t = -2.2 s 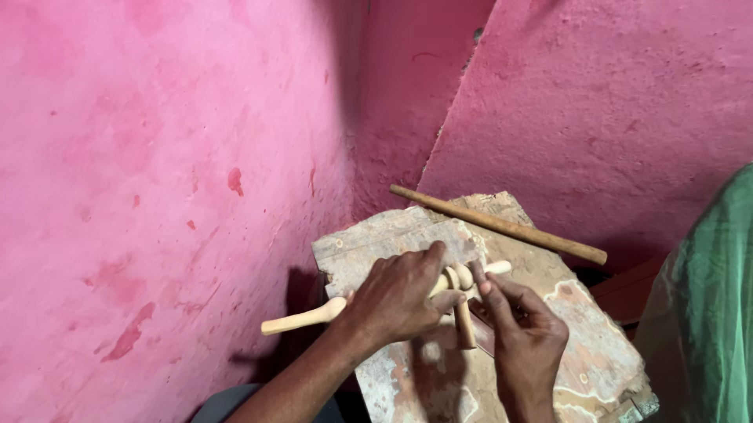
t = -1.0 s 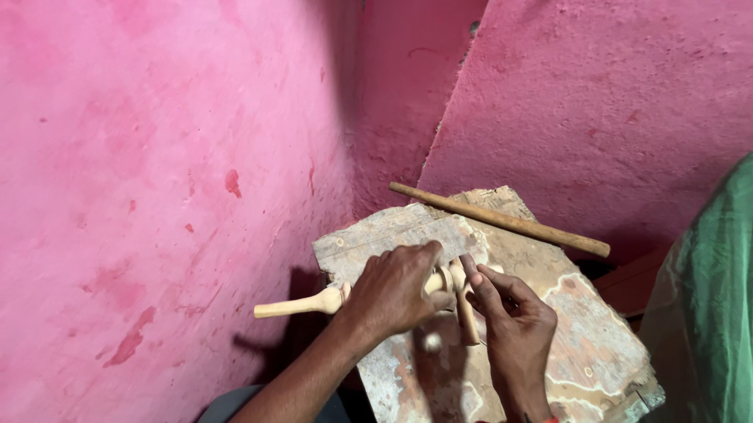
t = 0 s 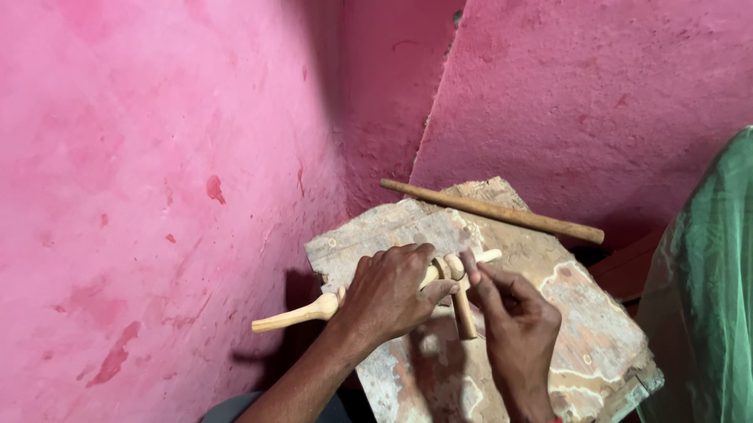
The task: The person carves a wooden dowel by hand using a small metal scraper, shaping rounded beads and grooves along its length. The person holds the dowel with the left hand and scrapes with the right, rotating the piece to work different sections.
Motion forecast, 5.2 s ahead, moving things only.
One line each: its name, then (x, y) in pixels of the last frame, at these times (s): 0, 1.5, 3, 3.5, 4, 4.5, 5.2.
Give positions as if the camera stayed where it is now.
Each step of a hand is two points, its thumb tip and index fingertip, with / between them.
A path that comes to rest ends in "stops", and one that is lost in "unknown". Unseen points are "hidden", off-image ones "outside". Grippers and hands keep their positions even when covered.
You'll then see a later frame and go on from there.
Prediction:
pale carved wooden spindle: (381, 289) (380, 286) (392, 286) (399, 289) (396, 293) (397, 294) (393, 305)
small brown sandpaper roll: (471, 267) (470, 254) (475, 251) (476, 249) (473, 262) (473, 257) (468, 257)
left hand: (453, 291)/(426, 267) (450, 299)/(448, 248) (459, 292)/(439, 253) (458, 285)/(441, 258) (466, 282)/(442, 250) (455, 282)/(430, 266) (459, 307)/(440, 266)

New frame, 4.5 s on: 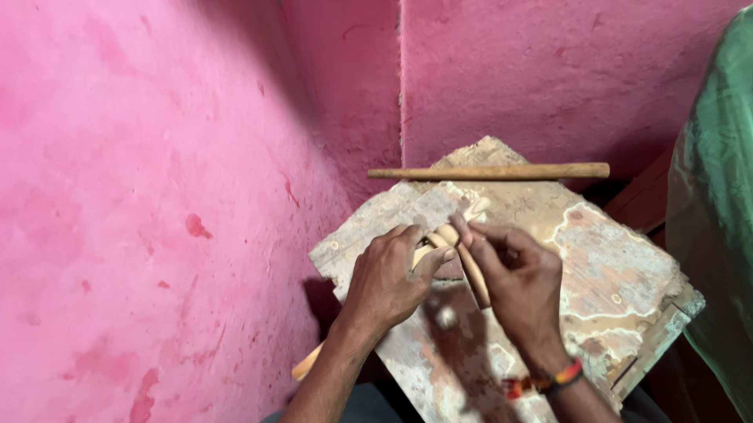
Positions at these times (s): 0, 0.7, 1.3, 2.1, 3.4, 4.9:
left hand: (449, 258)/(424, 248) (459, 282)/(433, 246) (451, 278)/(431, 248) (469, 257)/(436, 219) (453, 265)/(434, 234) (452, 263)/(437, 234)

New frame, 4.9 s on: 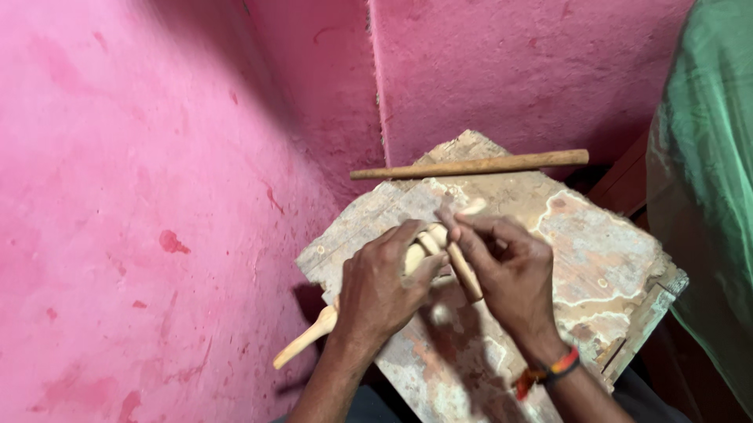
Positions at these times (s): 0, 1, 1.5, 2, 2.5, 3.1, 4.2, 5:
left hand: (442, 259)/(426, 230) (446, 259)/(421, 231) (444, 262)/(423, 231) (444, 258)/(422, 231) (435, 266)/(419, 229) (446, 258)/(421, 220) (447, 260)/(421, 230) (445, 261)/(421, 215)

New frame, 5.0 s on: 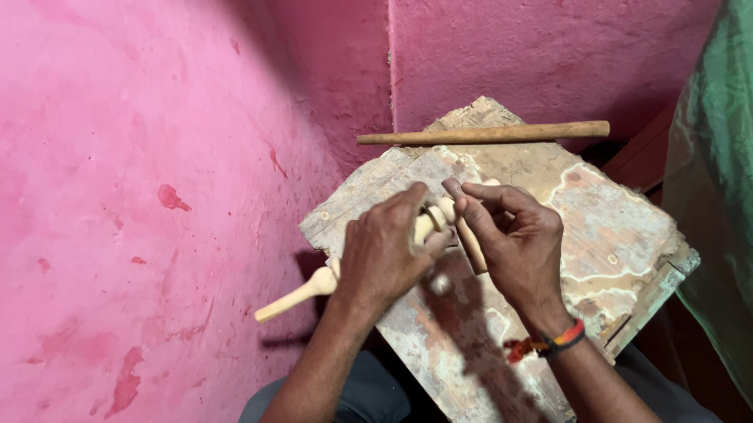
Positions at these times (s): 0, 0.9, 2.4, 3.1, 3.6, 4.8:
left hand: (451, 237)/(429, 188) (447, 233)/(424, 202) (451, 235)/(425, 193) (447, 234)/(424, 206) stops

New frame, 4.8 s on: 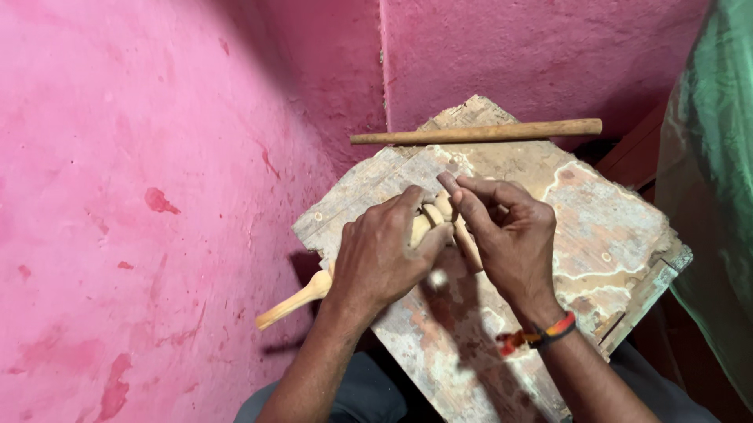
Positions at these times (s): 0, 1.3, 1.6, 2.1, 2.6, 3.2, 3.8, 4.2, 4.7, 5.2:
pale carved wooden spindle: (380, 247) (371, 245) (373, 250) (376, 246) (385, 250) (415, 270) (418, 284) (411, 282) (398, 278) (404, 281)
small brown sandpaper roll: (451, 187) (450, 199) (450, 200) (454, 185) (508, 171) (495, 181) (457, 209) (472, 169) (447, 202) (464, 187)
left hand: (445, 234)/(421, 202) (445, 225)/(419, 191) (445, 243)/(423, 202) (449, 233)/(421, 180) (437, 209)/(422, 182) (428, 198)/(440, 186) (447, 212)/(456, 192) (447, 230)/(447, 202) (453, 223)/(438, 195) (453, 243)/(437, 206)
right hand: (458, 200)/(456, 186) (460, 203)/(458, 186) (461, 204)/(458, 186) (464, 196)/(466, 183) (519, 180)/(507, 188) (508, 192)/(498, 175) (467, 202)/(467, 184) (474, 187)/(472, 175) (465, 202)/(466, 187) (477, 196)/(479, 185)

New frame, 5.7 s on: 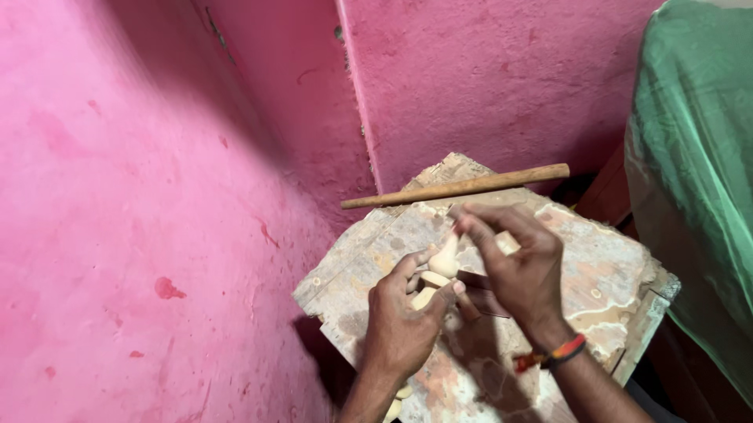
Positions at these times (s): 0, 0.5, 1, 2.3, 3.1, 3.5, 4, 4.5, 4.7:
small brown sandpaper roll: (458, 216) (444, 244) (454, 234) (437, 248) (460, 225) (444, 244) (458, 218) (447, 224) (451, 228)
left hand: (460, 285)/(443, 258) (454, 279)/(444, 260) (464, 288)/(442, 261) (449, 276)/(436, 267) (451, 275)/(446, 273) (447, 271)/(447, 270) (459, 276)/(448, 269) (455, 268)/(448, 266) (456, 262)/(447, 255)
right hand: (462, 235)/(462, 223) (464, 241)/(461, 224) (462, 240)/(461, 226) (452, 248)/(452, 235) (466, 234)/(464, 223) (457, 241)/(458, 227) (462, 228)/(461, 220) (455, 235)/(457, 224) (459, 229)/(461, 216)

